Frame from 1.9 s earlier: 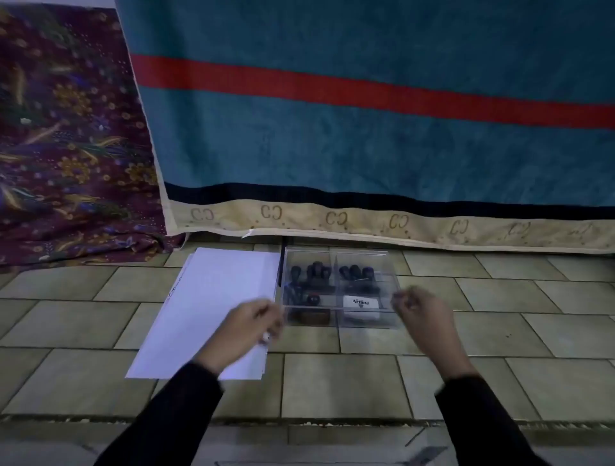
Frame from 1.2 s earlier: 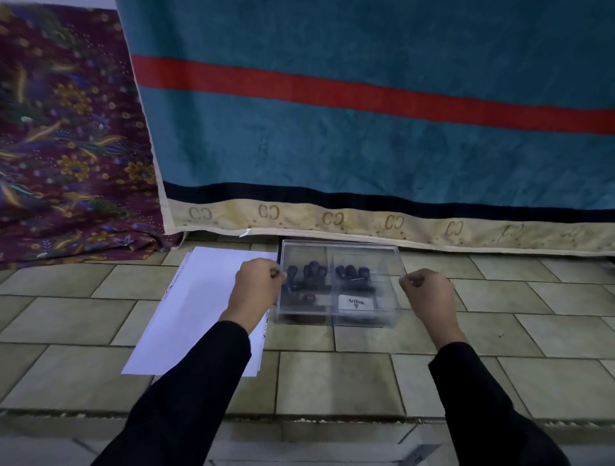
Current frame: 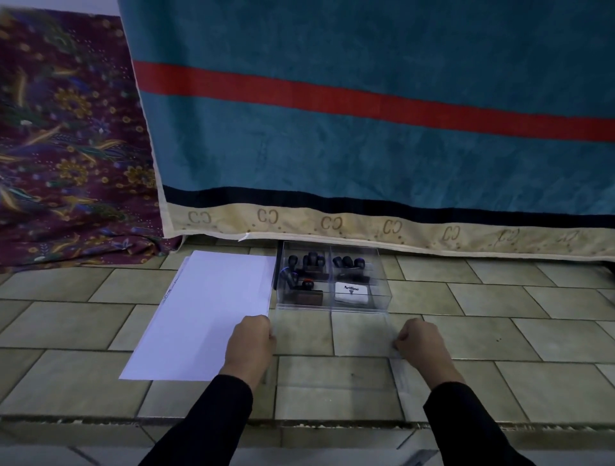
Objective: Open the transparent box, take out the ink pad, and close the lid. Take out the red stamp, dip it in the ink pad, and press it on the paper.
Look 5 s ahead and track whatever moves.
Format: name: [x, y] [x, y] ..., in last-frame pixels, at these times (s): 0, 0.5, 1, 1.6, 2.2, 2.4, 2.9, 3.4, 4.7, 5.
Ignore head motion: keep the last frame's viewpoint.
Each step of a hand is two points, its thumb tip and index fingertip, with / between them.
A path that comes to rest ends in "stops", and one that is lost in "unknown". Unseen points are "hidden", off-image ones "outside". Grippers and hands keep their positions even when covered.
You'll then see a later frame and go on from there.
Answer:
Artline ink pad: [352, 292] [344, 288] [343, 264] [292, 336] [293, 338] [293, 338] [293, 338] [293, 338] [285, 341] [283, 340]
red-topped stamp: [307, 291] [307, 291] [307, 291] [307, 291] [307, 291] [307, 291] [301, 286] [308, 269] [279, 329] [278, 330]
left hand: [263, 337]/[263, 343] [254, 316]/[260, 307] [253, 312]/[259, 301] [286, 352]/[283, 319] [288, 363]/[277, 298] [289, 362]/[282, 303] [290, 356]/[282, 307] stops
right hand: [398, 343]/[403, 346] [351, 286]/[355, 283] [350, 264]/[355, 255] [290, 351]/[293, 321] [312, 291]/[317, 306] [326, 269]/[323, 274] [313, 278]/[310, 276] [320, 267]/[316, 264] [284, 329]/[281, 313] [283, 329]/[278, 311]

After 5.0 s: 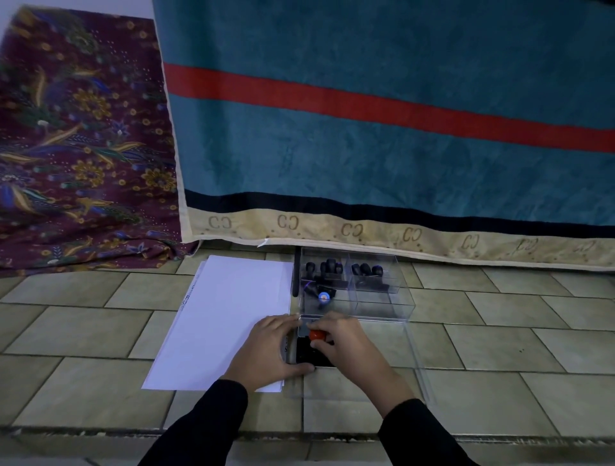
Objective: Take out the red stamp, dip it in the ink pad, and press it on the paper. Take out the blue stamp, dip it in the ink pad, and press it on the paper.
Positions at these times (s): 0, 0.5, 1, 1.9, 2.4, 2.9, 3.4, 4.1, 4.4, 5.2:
red-topped stamp: [316, 342] [317, 344] [310, 344] [263, 367] [263, 367] [367, 264] [378, 298] [376, 302] stops
blue-topped stamp: [324, 296] [324, 296] [324, 296] [324, 296] [324, 296] [324, 296] [324, 296] [324, 286] [339, 276] [315, 343]
left hand: [315, 366]/[304, 318] [276, 304]/[289, 304] [230, 303]/[238, 297] [233, 328]/[226, 306] [236, 319]/[225, 307] [237, 320]/[228, 308] [236, 322]/[228, 310] [233, 318]/[228, 305] [232, 313]/[228, 305] [312, 366]/[302, 327]
right hand: [310, 338]/[304, 319] [315, 344]/[311, 328] [307, 342]/[305, 323] [257, 364]/[255, 347] [257, 365]/[257, 347] [369, 261]/[375, 250] [376, 286]/[377, 286] [323, 292]/[332, 291] [348, 283]/[337, 276] [314, 341]/[313, 328]

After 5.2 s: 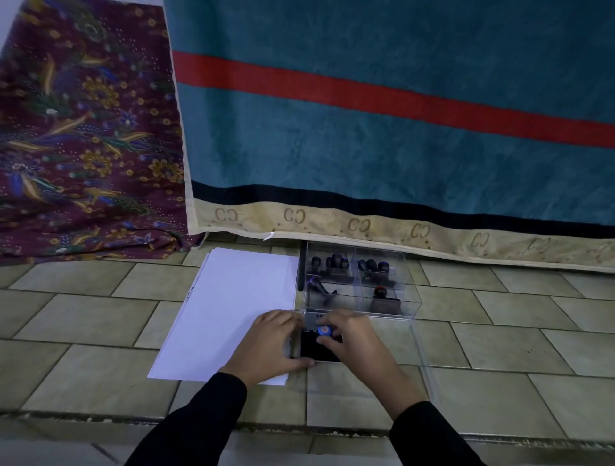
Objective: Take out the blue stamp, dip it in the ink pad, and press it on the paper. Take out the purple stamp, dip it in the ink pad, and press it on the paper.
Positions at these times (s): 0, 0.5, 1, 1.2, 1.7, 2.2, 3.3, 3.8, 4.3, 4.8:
blue-topped stamp: [324, 337] [326, 342] [325, 339] [304, 339] [270, 342] [270, 347] [371, 276] [366, 285] stops
left hand: [316, 361]/[307, 321] [316, 360]/[308, 323] [301, 339]/[300, 311] [250, 309]/[254, 296] [242, 314]/[237, 296] [241, 313]/[238, 297] [241, 316]/[238, 300] [241, 315]/[238, 299] [239, 315]/[238, 298] [235, 301]/[238, 294]
right hand: [319, 335]/[318, 323] [321, 338]/[319, 326] [321, 341]/[319, 324] [300, 336]/[300, 319] [267, 335]/[265, 326] [271, 342]/[269, 339] [370, 277]/[372, 270] [369, 278]/[369, 278] [319, 280]/[318, 283] [339, 284]/[329, 285]

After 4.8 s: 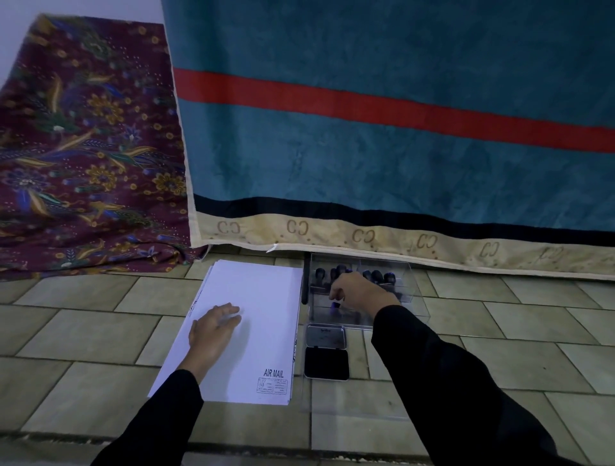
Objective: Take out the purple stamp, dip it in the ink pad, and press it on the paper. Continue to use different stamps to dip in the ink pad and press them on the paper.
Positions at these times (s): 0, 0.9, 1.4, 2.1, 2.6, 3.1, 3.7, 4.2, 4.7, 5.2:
purple-topped stamp: [335, 302] [333, 339] [331, 357] [332, 356] [276, 351] [277, 354] [292, 331] [406, 295] [404, 301] hidden
left hand: [237, 316]/[241, 308] [322, 381]/[314, 337] [322, 380]/[314, 337] [258, 322]/[259, 304] [243, 328]/[237, 309] [243, 328]/[236, 308] [243, 330]/[236, 312] stops
right hand: [344, 297]/[334, 298] [327, 342]/[323, 320] [324, 356]/[321, 337] [326, 356]/[324, 337] [275, 344]/[268, 329] [275, 349]/[271, 335] [296, 328]/[295, 311] [409, 287]/[407, 283] [407, 292]/[409, 295] [347, 275]/[345, 268]

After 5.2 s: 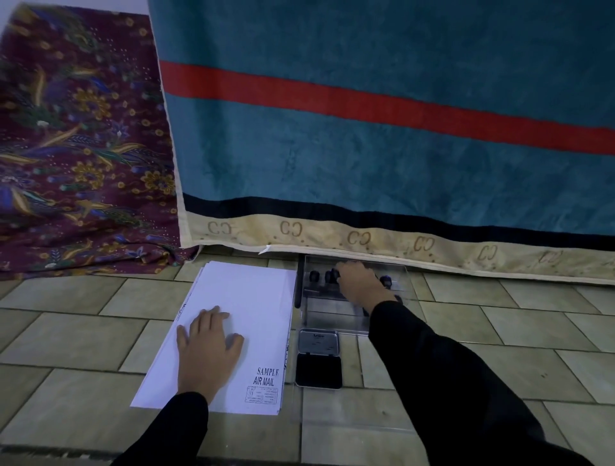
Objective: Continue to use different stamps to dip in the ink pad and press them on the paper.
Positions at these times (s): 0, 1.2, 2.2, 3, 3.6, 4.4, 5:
indigo-topped narrow stamp: [336, 275] [335, 269] [321, 367] [320, 374] [270, 354] [272, 355] [336, 303]
left hand: [231, 336]/[227, 317] [233, 335]/[227, 315] [313, 389]/[304, 343] [253, 332]/[257, 314] [231, 334]/[228, 314] [232, 337]/[228, 318] [231, 338]/[227, 319]
right hand: [341, 278]/[340, 271] [336, 270]/[334, 259] [316, 365]/[312, 344] [315, 370]/[313, 356] [268, 347]/[266, 331] [270, 351]/[268, 337] [333, 301]/[339, 290]

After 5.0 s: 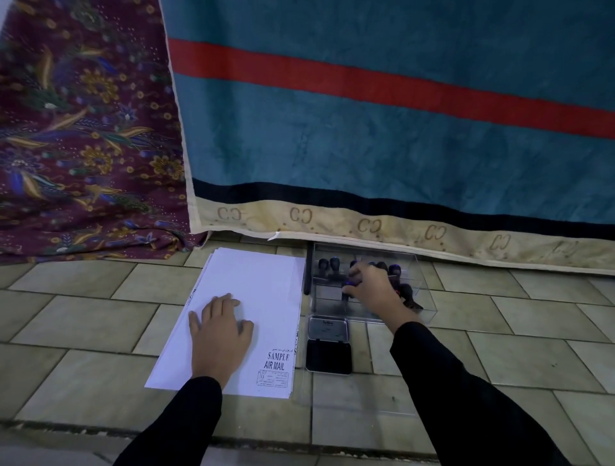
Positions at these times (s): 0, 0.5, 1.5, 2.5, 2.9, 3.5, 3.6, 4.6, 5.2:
Artline ink pad: [329, 351] [329, 351] [329, 351] [328, 365] stops
indigo-topped narrow stamp: [347, 290] [336, 298] stops
blue-topped stamp: [334, 266] [335, 264] [342, 292] [333, 354] [333, 355] [322, 337] [309, 327] [284, 339] [358, 277]
left hand: [241, 323]/[237, 305] [241, 322]/[238, 304] [246, 310]/[242, 296] [322, 371]/[313, 336] [322, 371]/[313, 336] [247, 318]/[245, 299] [246, 321]/[242, 301] [247, 322]/[239, 305] [244, 324]/[239, 307]
right hand: [342, 288]/[349, 278] [343, 262]/[337, 253] [341, 294]/[342, 275] [329, 353]/[332, 345] [328, 353]/[328, 342] [319, 335]/[320, 319] [309, 326]/[309, 308] [285, 337]/[283, 332] [358, 276]/[360, 266]

